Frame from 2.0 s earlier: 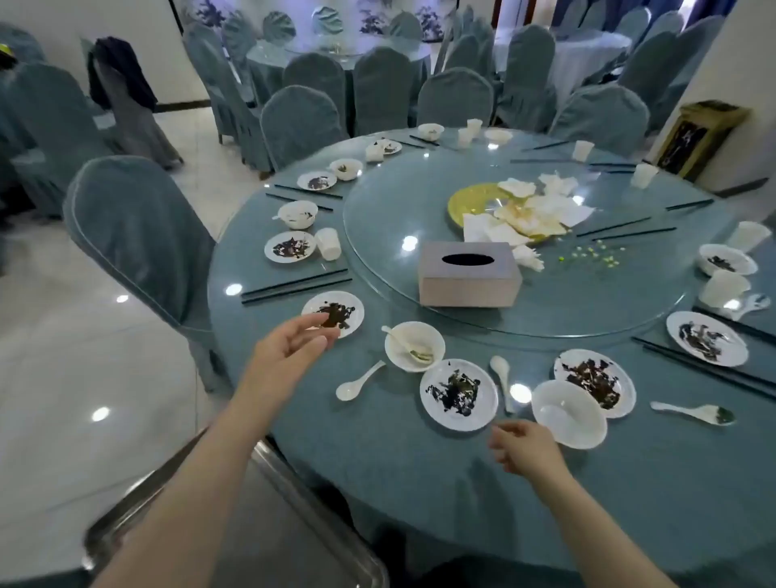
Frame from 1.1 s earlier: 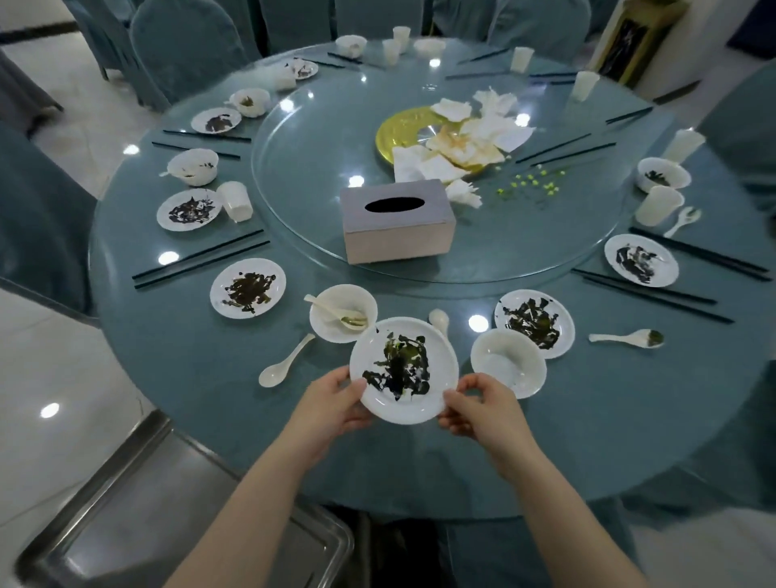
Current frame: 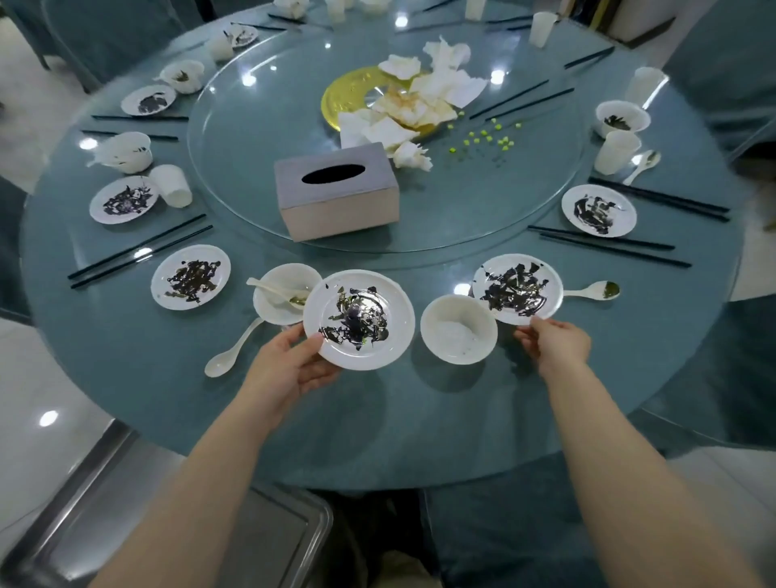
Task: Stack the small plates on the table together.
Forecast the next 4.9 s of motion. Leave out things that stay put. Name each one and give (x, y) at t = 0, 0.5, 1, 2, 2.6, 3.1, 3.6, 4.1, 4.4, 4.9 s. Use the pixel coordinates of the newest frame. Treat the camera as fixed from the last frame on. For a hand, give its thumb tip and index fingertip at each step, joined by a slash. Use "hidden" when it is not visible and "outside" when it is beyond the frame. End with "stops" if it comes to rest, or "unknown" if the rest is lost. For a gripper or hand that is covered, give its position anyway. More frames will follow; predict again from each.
small white plate with sauce: (359, 319) (322, 379) (251, 453) hidden hidden hidden hidden hidden hidden hidden
small white plate with sauce: (518, 289) (455, 344) (263, 448) outside (32, 465) (181, 552) hidden hidden hidden hidden
small white plate with sauce: (190, 276) (190, 276) (190, 276) (189, 274) (148, 348) (200, 528) outside outside outside outside
left hand: (323, 336)/(331, 322) (275, 411)/(287, 397) (170, 494)/(192, 473) outside outside outside/(127, 575) outside outside outside outside
right hand: (534, 321)/(538, 324) (483, 391)/(485, 399) (310, 469)/(313, 463) (193, 290)/(203, 300) (188, 359)/(193, 351) (254, 548)/(248, 528) outside outside outside outside

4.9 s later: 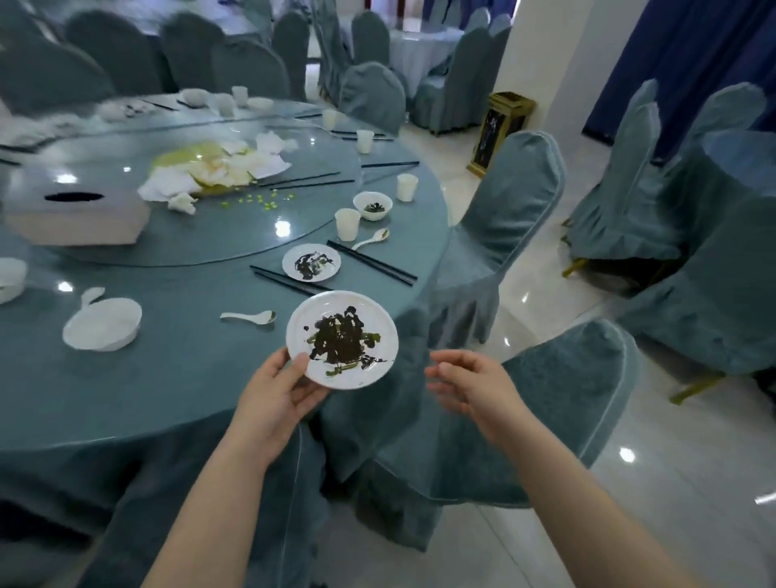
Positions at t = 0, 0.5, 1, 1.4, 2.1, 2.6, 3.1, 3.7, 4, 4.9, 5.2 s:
small white plate with sauce: (342, 339) (310, 308) (254, 259) (241, 253) (249, 264) (298, 261) (562, 261) (752, 267) (735, 211) hidden hidden
small white plate with sauce: (312, 262) (312, 262) (312, 262) (310, 264) (312, 265) (343, 248) (581, 259) (719, 285) (707, 233) (577, 119) (531, 93)
left hand: (307, 355)/(316, 343) (275, 336)/(281, 327) (228, 289)/(233, 281) (216, 284)/(220, 276) (222, 296)/(226, 289) (272, 290)/(275, 281) (515, 280)/(520, 275) (685, 279)/(689, 278) (681, 225)/(681, 226) (580, 114)/(577, 115) (533, 87)/(533, 86)
right hand: (441, 366)/(432, 358) (407, 310)/(401, 307) (350, 264)/(353, 267) (333, 270)/(335, 273) (332, 274)/(332, 276) (373, 252)/(376, 251) (620, 272)/(625, 270) (763, 293)/(762, 294) (740, 237)/(736, 233) (599, 100)/(597, 104) (554, 79)/(550, 77)

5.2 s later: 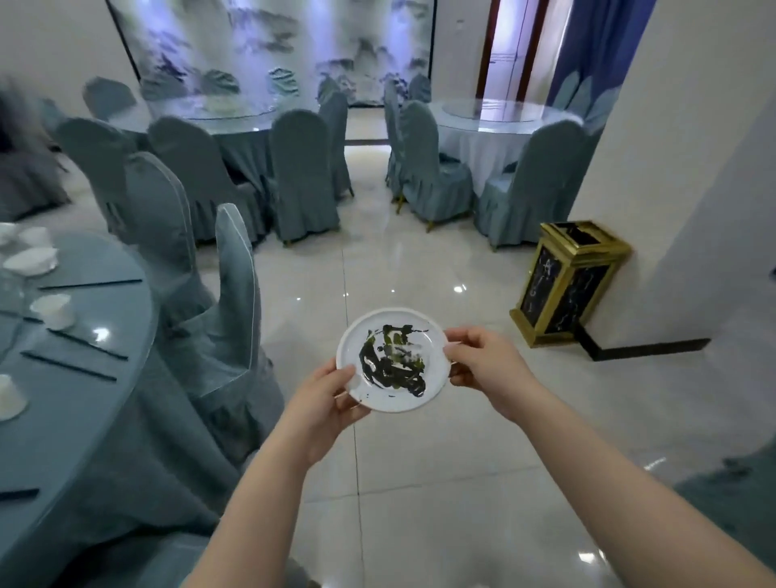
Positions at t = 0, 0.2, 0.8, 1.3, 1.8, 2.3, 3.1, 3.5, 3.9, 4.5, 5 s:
small white plate with sauce: (393, 360) (379, 277) (304, 169) (246, 136) (173, 129) (109, 128) (4, 158) outside outside outside outside
left hand: (356, 370)/(367, 363) (352, 298)/(350, 276) (295, 184)/(286, 170) (244, 146)/(231, 138) (177, 140)/(161, 136) (111, 135)/(99, 133) (20, 160)/(5, 160) (19, 174)/(12, 179) (2, 185)/outside outside outside
right hand: (445, 352)/(435, 342) (417, 272)/(411, 266) (325, 163)/(321, 161) (259, 130)/(254, 128) (183, 122)/(178, 119) (115, 121)/(111, 120) outside outside outside outside outside

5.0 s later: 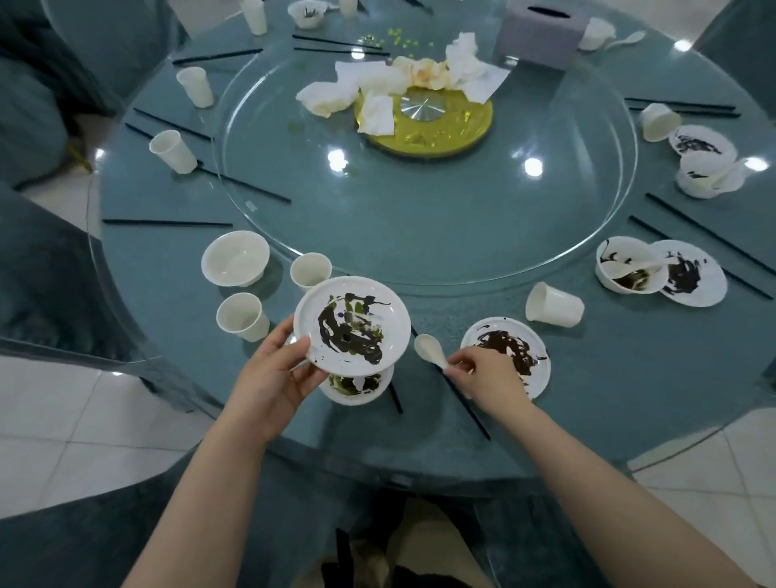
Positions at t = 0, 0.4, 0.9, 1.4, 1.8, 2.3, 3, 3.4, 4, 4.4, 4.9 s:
small white plate with sauce: (352, 325) (363, 340) (369, 383) (515, 496) outside hidden hidden hidden hidden hidden hidden
small white plate with sauce: (506, 358) (505, 358) (523, 377) (554, 459) outside outside outside outside outside (763, 423) (730, 303)
small white plate with sauce: (687, 273) (687, 273) (687, 273) (687, 273) (687, 273) (687, 273) (687, 273) (687, 273) (687, 273) (689, 275) (727, 242)
white ceramic spoon: (438, 356) (429, 370) stops
left hand: (311, 341)/(314, 314) (323, 353)/(326, 327) (324, 397)/(326, 364) (465, 499)/(465, 444) outside outside outside outside outside outside (750, 334)/(727, 318)
right hand: (444, 370)/(447, 366) (526, 380)/(547, 389) (549, 421)/(552, 416) (631, 525)/(635, 522) outside outside outside outside outside (720, 289)/(728, 301) (771, 251)/(771, 247)

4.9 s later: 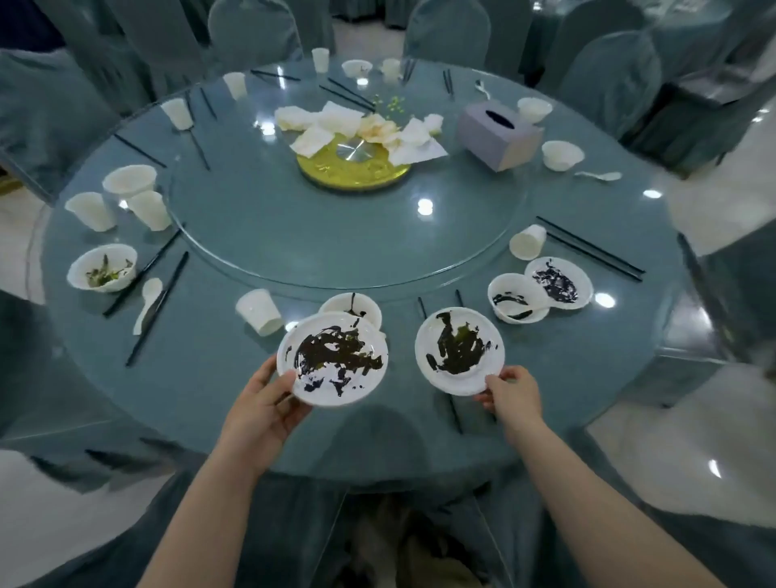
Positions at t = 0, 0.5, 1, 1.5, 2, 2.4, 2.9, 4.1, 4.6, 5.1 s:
small white plate with sauce: (332, 358) (472, 281) (461, 277) (456, 286) (482, 337) (559, 436) hidden hidden hidden hidden
small white plate with sauce: (460, 350) (617, 309) (571, 288) (593, 299) (614, 325) (589, 408) outside outside outside (686, 238)
small white plate with sauce: (559, 282) (559, 282) (569, 291) (592, 303) (611, 330) hidden hidden hidden hidden hidden
left hand: (295, 374)/(295, 353) (440, 284)/(444, 268) (437, 280)/(437, 265) (430, 290)/(429, 274) (442, 341)/(447, 318) (515, 433)/(509, 394) outside outside outside (659, 284)/(626, 274)
right hand: (490, 381)/(493, 377) (633, 343)/(637, 343) (591, 311)/(592, 313) (607, 321)/(604, 325) (659, 364)/(657, 368) (666, 441)/(665, 449) outside outside outside (724, 233)/(713, 232)

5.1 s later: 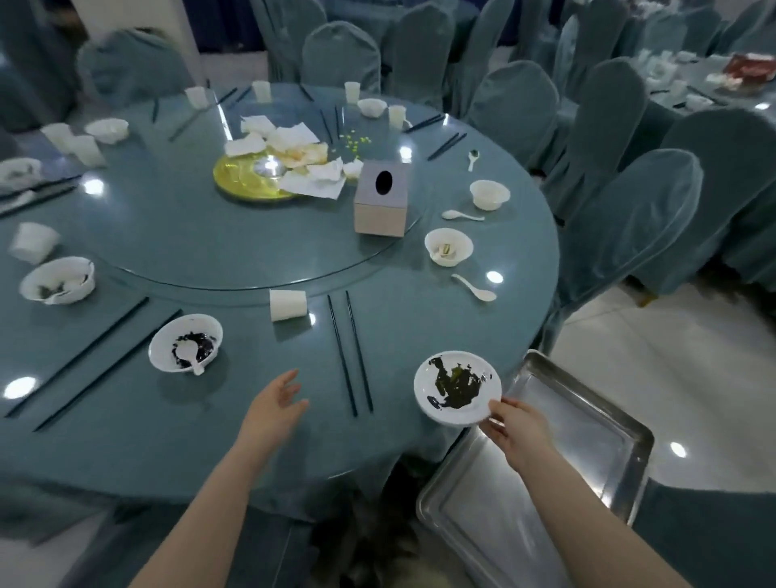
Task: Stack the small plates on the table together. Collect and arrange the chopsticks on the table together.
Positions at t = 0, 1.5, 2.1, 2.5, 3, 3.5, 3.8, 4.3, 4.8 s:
small white plate with sauce: (457, 387) (433, 320) (433, 320) (433, 320) (433, 320) (433, 320) (433, 320) (433, 320) hidden
pair of black chopsticks: (350, 353) (355, 353) (355, 354) (327, 318) (298, 321) (284, 320) (281, 329) (161, 408) outside
pair of black chopsticks: (93, 363) (93, 363) (93, 363) (93, 363) (107, 357) (100, 387) (83, 385) (52, 492) outside
left hand: (307, 403)/(295, 374) (313, 444)/(278, 399) (220, 435)/(205, 413) (108, 413)/(114, 394) (94, 385)/(51, 376) (74, 417)/(71, 423) (73, 419)/(68, 436) (66, 540)/(84, 547) outside
right hand: (487, 404)/(490, 398) (352, 365)/(368, 360) (368, 364)/(377, 370) (345, 343)/(347, 346) (300, 342)/(302, 345) (288, 343)/(289, 349) (281, 345)/(273, 353) (163, 435)/(155, 455) outside

